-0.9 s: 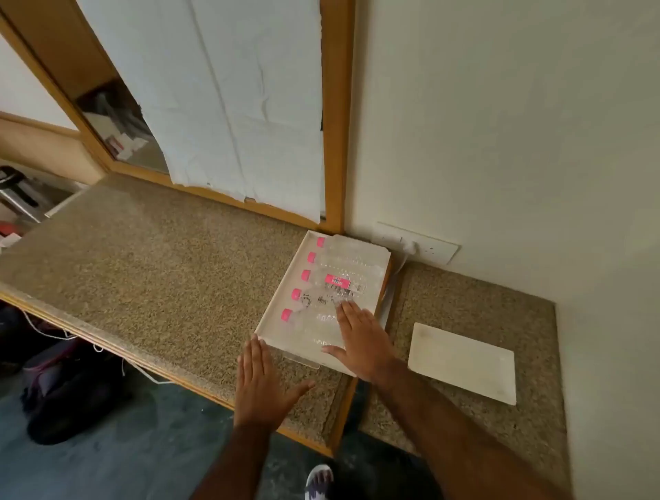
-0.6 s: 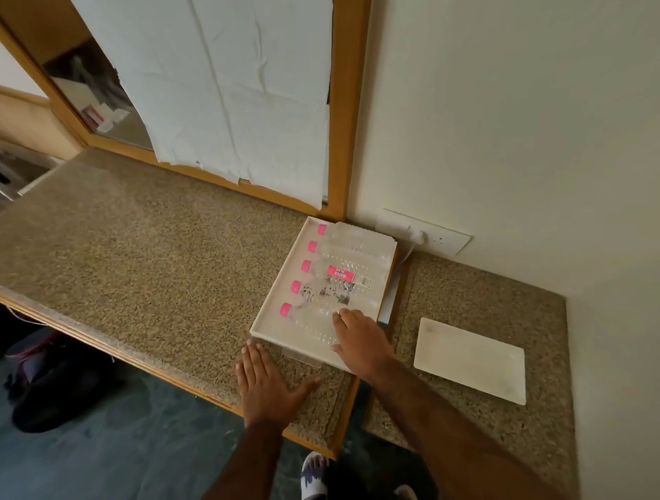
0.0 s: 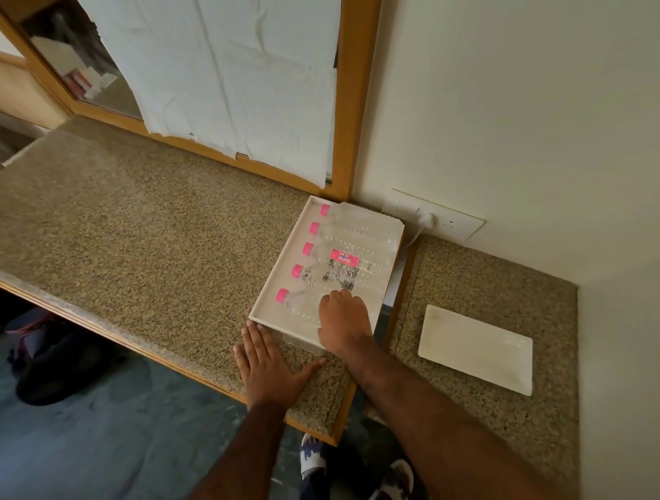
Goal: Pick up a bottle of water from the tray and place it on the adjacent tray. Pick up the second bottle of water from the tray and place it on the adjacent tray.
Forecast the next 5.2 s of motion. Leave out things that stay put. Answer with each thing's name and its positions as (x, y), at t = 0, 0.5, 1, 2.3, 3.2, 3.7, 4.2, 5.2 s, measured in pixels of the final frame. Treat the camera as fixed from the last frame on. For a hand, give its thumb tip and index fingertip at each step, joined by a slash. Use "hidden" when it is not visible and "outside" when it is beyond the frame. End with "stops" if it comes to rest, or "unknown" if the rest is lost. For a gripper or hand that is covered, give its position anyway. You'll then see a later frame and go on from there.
clear water bottle with pink cap: (315, 307) (323, 306) (410, 293) (534, 348) (541, 359) stops
left hand: (323, 356)/(258, 326) (324, 365)/(250, 326) (391, 358)/(328, 281) (469, 423)/(415, 345) (471, 424)/(414, 346) (482, 388)/(434, 300) (421, 315)/(359, 241) (318, 366)/(245, 325)
right hand: (323, 324)/(329, 304) (328, 325)/(342, 299) (403, 314)/(415, 281) (523, 372)/(535, 335) (526, 382)/(539, 339) (561, 338)/(611, 276) (473, 281)/(523, 199) (334, 314)/(341, 272)

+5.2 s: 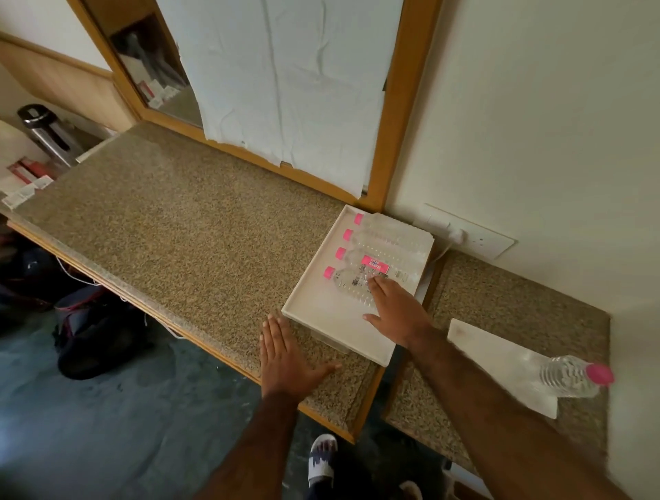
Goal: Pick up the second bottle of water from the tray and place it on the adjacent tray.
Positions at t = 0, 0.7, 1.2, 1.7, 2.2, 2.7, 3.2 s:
clear water bottle with pink cap: (360, 285) (353, 287) (354, 282) (397, 272) (490, 307) (490, 330) (483, 340)
left hand: (344, 361)/(278, 317) (349, 360)/(285, 320) (347, 355)/(280, 314) (386, 340)/(327, 270) (460, 395)/(423, 302) (483, 440)/(434, 344) (477, 442)/(439, 358)
right hand: (362, 315)/(371, 277) (353, 301)/(367, 277) (353, 298)/(366, 270) (398, 291)/(417, 266) (490, 331)/(503, 309) (491, 353)/(502, 333) (484, 362)/(496, 334)

